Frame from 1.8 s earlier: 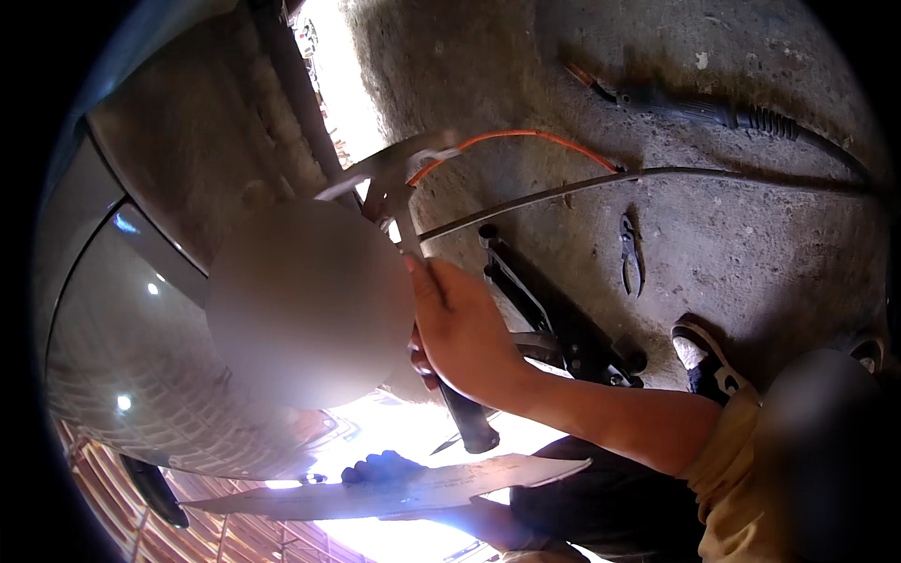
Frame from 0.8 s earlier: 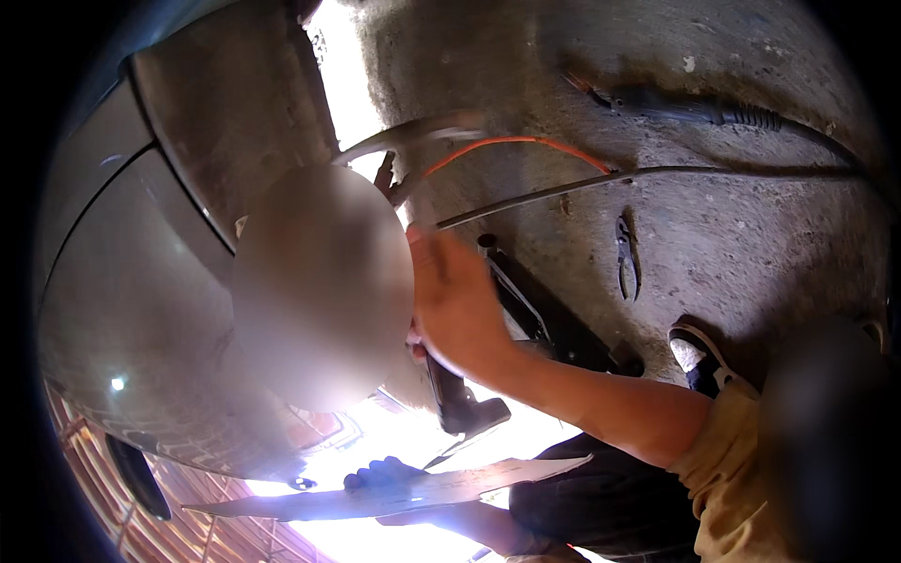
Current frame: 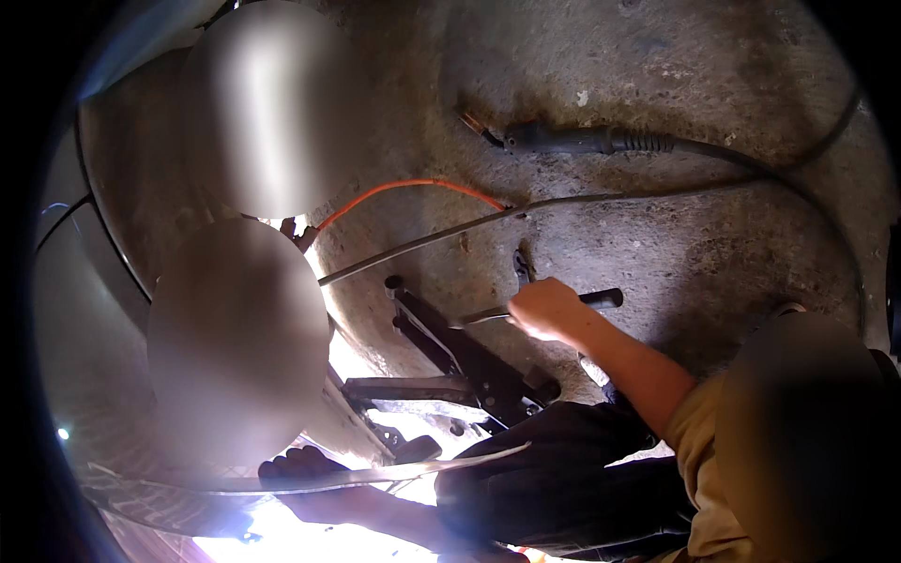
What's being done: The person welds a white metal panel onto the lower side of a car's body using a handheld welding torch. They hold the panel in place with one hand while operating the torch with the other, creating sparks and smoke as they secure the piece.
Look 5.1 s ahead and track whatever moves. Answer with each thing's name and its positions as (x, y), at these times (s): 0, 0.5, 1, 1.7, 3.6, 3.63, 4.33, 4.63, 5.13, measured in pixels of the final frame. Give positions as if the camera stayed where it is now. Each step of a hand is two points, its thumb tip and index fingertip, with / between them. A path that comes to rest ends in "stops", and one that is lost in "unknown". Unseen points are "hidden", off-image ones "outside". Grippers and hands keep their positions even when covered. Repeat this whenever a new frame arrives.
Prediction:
steel hammer with black grip: (518, 310) (584, 320) (584, 320) hidden hidden hidden hidden hidden hidden
black welding torch: (559, 141) (559, 140) (399, 239) (366, 253) (355, 269) (354, 271) (343, 288) (349, 286) (348, 278)
white notched panel: (317, 484) (295, 437) (283, 416) (288, 400) (277, 382) (276, 380) (288, 359) stops
left hand: (255, 488)/(285, 480) (254, 478)/(254, 445) (244, 470)/(247, 438) (247, 465)/(250, 433) (236, 465)/(252, 440) (236, 461)/(254, 437) (242, 435)/(276, 425) (246, 432)/(279, 424) (240, 437)/(266, 419)
right hand: (516, 322)/(524, 317) (578, 156)/(540, 113) (426, 268)/(430, 263) (386, 292)/(413, 300) (361, 296)/(417, 312) (363, 297)/(413, 314) (362, 304)/(398, 313) (367, 298)/(412, 314) (363, 294)/(410, 312)

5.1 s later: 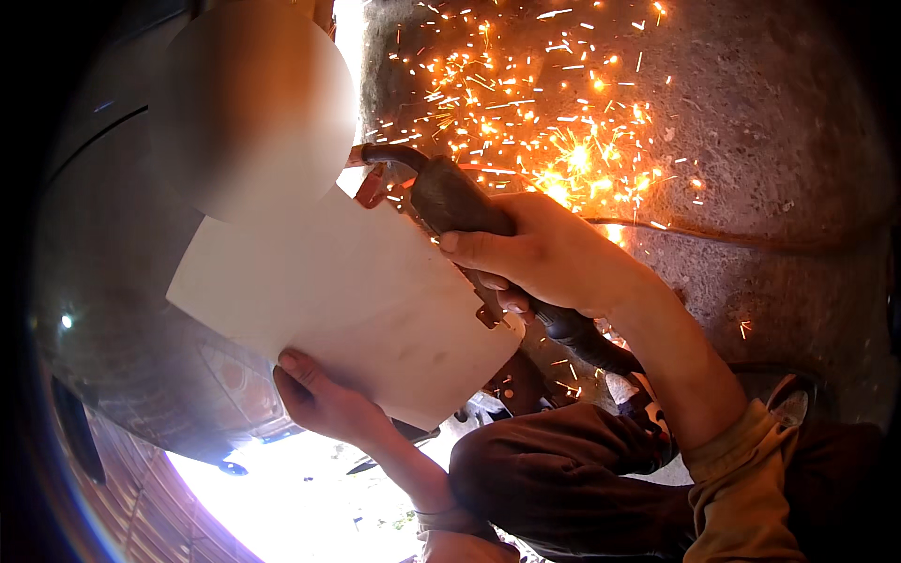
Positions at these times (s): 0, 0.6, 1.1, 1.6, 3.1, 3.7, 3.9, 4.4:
white notched panel: (341, 297) (317, 316) (330, 303) (336, 296) (317, 314) (334, 296) stops
left hand: (274, 356)/(300, 347) (260, 384)/(271, 371) (266, 373)/(291, 357) (280, 355)/(307, 351) (257, 390)/(270, 370) (274, 362)/(305, 355) stops
right hand: (448, 248)/(482, 276) (445, 237)/(474, 276) (443, 240)/(472, 278) (443, 240)/(469, 266) (448, 201)/(475, 269) (444, 208)/(472, 272) (443, 208)/(468, 272) (440, 213)/(460, 267)

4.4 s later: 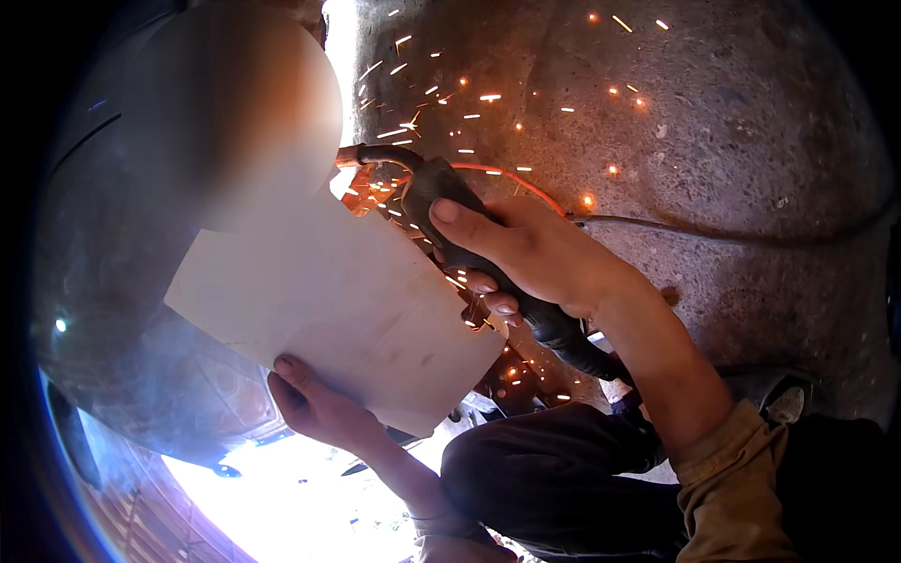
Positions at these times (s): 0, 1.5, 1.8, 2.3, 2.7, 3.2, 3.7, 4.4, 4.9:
black welding torch: (459, 222) (464, 223) (461, 225) (461, 223) (463, 225) (461, 226) (461, 234) (468, 227) (532, 168)
white notched panel: (329, 296) (311, 314) (311, 313) (314, 310) (320, 303) (329, 291) (331, 289) (311, 310) (396, 304)
left hand: (270, 363)/(299, 357) (253, 390)/(267, 369) (251, 392)/(265, 370) (254, 387)/(267, 367) (265, 374)/(274, 364) (277, 365)/(300, 356) (279, 365)/(307, 361) (256, 395)/(266, 372) (329, 334)/(340, 353)
right hand: (434, 211)/(455, 266) (440, 206)/(454, 272) (435, 204)/(451, 272) (436, 201)/(449, 270) (440, 204)/(453, 269) (442, 203)/(456, 267) (438, 216)/(451, 273) (449, 203)/(454, 272) (491, 158)/(526, 202)

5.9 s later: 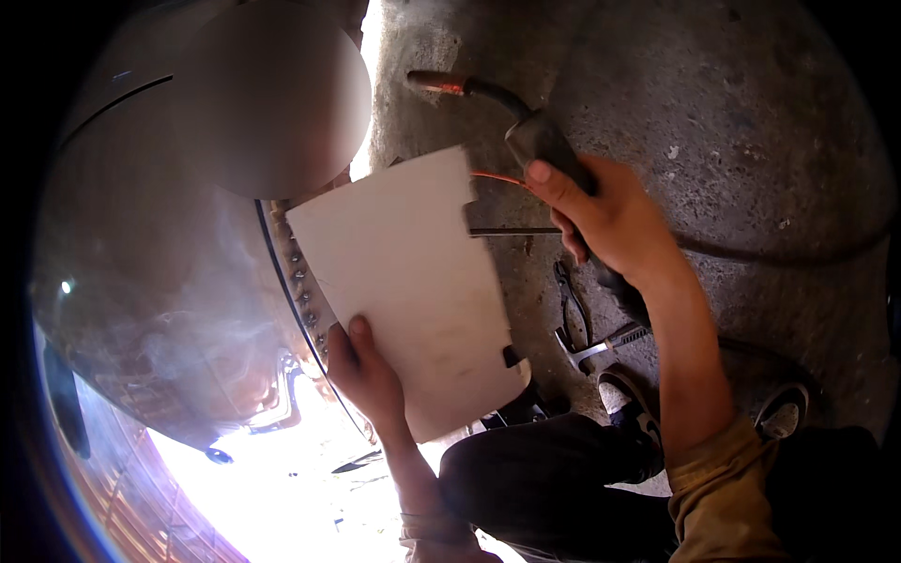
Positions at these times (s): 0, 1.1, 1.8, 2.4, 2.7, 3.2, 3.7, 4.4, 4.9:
black welding torch: (556, 172) (488, 251) (488, 251) (496, 251) (492, 249) (499, 250) (489, 250) (487, 255) (495, 257)
white notched panel: (414, 289) (331, 305) (354, 275) (320, 312) (322, 307) (327, 303) (330, 299) (332, 292) (326, 301)
left hand: (354, 322)/(360, 335) (266, 373)/(294, 353) (285, 334)/(318, 332) (258, 382)/(280, 356) (260, 378)/(283, 355) (264, 374)/(290, 352) (268, 370)/(296, 349) (270, 364)/(300, 347) (263, 376)/(293, 353)
right hand: (529, 173)/(559, 219) (455, 256)/(498, 289) (458, 257)/(494, 284) (468, 249)/(517, 293) (463, 257)/(486, 282) (470, 253)/(485, 279) (458, 254)/(477, 276) (454, 262)/(495, 288) (464, 258)/(499, 283)

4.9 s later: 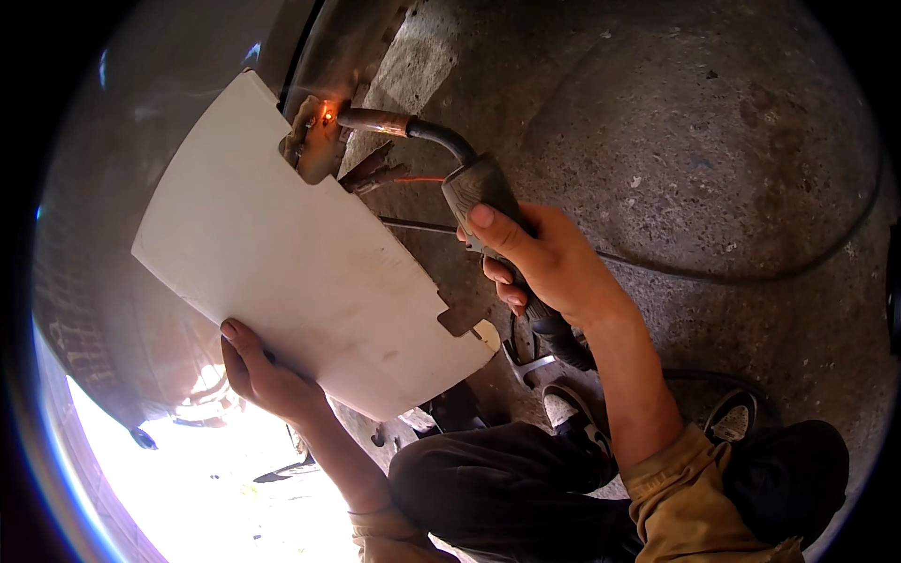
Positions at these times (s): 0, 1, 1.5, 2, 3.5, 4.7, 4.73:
left hand: (217, 324)/(249, 311) (223, 316)/(258, 308) (227, 312)/(262, 306) stops
right hand: (473, 209)/(487, 252) (471, 198)/(467, 247) (477, 199)/(468, 243) (475, 196)/(467, 243) (476, 194)/(470, 244) (482, 189)/(471, 244) (482, 188)/(471, 244)

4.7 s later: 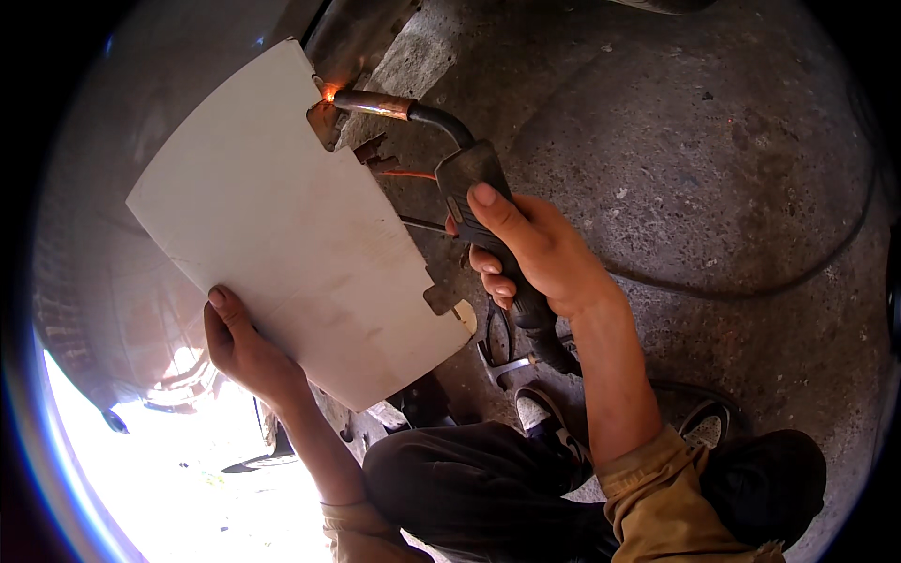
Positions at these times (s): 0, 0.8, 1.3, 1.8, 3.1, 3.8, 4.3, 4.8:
black welding torch: (484, 207) (488, 204) (482, 205) (482, 204) (471, 220) (469, 219) (474, 223) (541, 193)
white notched panel: (287, 228) (286, 226) (287, 225) (315, 223) (298, 226) (308, 225) (284, 232) (369, 269)
left hand: (209, 288)/(243, 287) (209, 282)/(245, 286) (209, 285)/(242, 285) (229, 274)/(261, 287) (214, 282)/(251, 292) (229, 272)/(265, 294) (207, 290)/(240, 292) (287, 269)/(289, 289)
right hand: (477, 185)/(459, 240) (486, 178)/(463, 236) (483, 178)/(458, 238) (480, 179)/(458, 238) (470, 193)/(444, 249) (466, 192)/(446, 246) (477, 197)/(445, 248) (552, 156)/(505, 197)

